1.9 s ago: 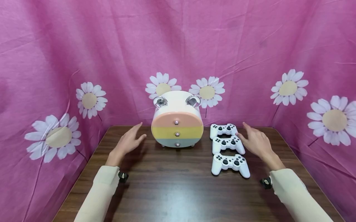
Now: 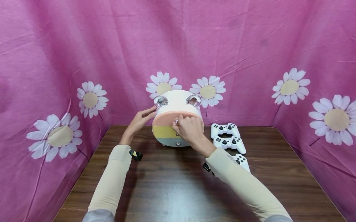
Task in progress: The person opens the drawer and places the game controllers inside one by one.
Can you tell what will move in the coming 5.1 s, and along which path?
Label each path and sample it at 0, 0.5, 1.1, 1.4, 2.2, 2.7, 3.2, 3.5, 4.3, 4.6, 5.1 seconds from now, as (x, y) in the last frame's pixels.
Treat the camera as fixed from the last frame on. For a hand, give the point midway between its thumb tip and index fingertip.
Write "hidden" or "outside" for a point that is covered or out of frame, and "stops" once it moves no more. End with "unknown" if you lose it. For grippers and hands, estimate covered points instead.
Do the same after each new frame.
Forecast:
peach-pink drawer: (177, 119) (176, 121) (177, 128) (177, 133) (178, 138) stops
right hand: (181, 123) (182, 127) (182, 137) (183, 141) (182, 150) (182, 151) (198, 149) (220, 142) (231, 157) (233, 162) (233, 167)

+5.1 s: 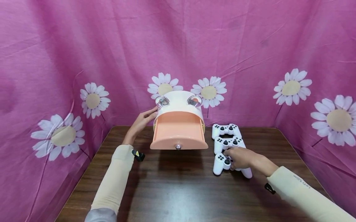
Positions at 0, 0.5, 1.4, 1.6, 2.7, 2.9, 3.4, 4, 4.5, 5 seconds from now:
white game controller: (232, 163) (232, 163) (233, 155) (234, 152) (231, 125) (227, 122) (212, 118) (195, 116) (187, 117) (179, 122)
right hand: (234, 167) (236, 169) (240, 160) (240, 157) (238, 130) (233, 127) (218, 122) (200, 117) (191, 119) (182, 123)

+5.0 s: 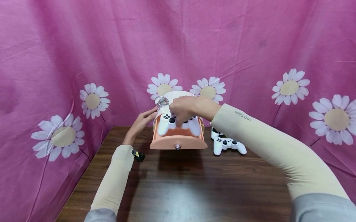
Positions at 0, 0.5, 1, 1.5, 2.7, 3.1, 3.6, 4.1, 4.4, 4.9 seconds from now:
peach-pink drawer: (178, 139) (178, 139) (178, 139) (178, 139) (178, 139) (178, 139) (178, 140) (178, 139) (178, 136) (177, 127)
right hand: (181, 123) (180, 127) (180, 128) (180, 127) (184, 140) (182, 149) (182, 154) (182, 151) (183, 147) (182, 136)

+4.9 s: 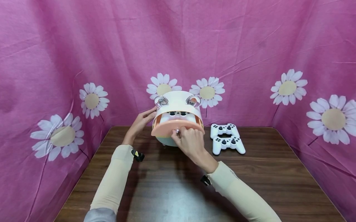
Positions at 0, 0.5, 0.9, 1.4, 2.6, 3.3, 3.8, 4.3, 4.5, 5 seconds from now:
peach-pink drawer: (177, 126) (177, 120) stops
yellow drawer: hidden (171, 132) (171, 132) (171, 132) (176, 131) (176, 132) (177, 136) (177, 142) (177, 144) (177, 149)
right hand: (182, 136) (182, 127) (181, 125) (182, 126) (182, 137) (183, 138) (182, 145) (181, 155) (181, 158) (181, 164)

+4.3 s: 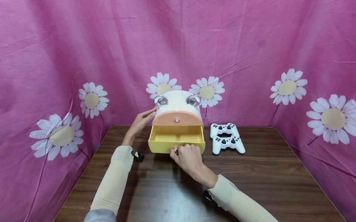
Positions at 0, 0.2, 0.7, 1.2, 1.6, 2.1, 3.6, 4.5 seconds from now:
yellow drawer: (176, 142) (176, 144) (176, 149) (177, 151) stops
right hand: (181, 154) (181, 158) (181, 164) (181, 167) (181, 168) (182, 166) (228, 131) (230, 142)

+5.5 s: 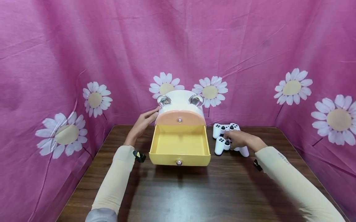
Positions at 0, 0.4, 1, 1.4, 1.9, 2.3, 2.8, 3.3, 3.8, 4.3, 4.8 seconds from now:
white game controller: (231, 144) (232, 143) (233, 134) (233, 129) (230, 125) (222, 123) (212, 123) (200, 124) (189, 130) (182, 133) (181, 139)
right hand: (233, 146) (234, 145) (235, 137) (235, 132) (233, 127) (227, 125) (218, 125) (205, 127) (191, 131) (182, 136) (182, 141)

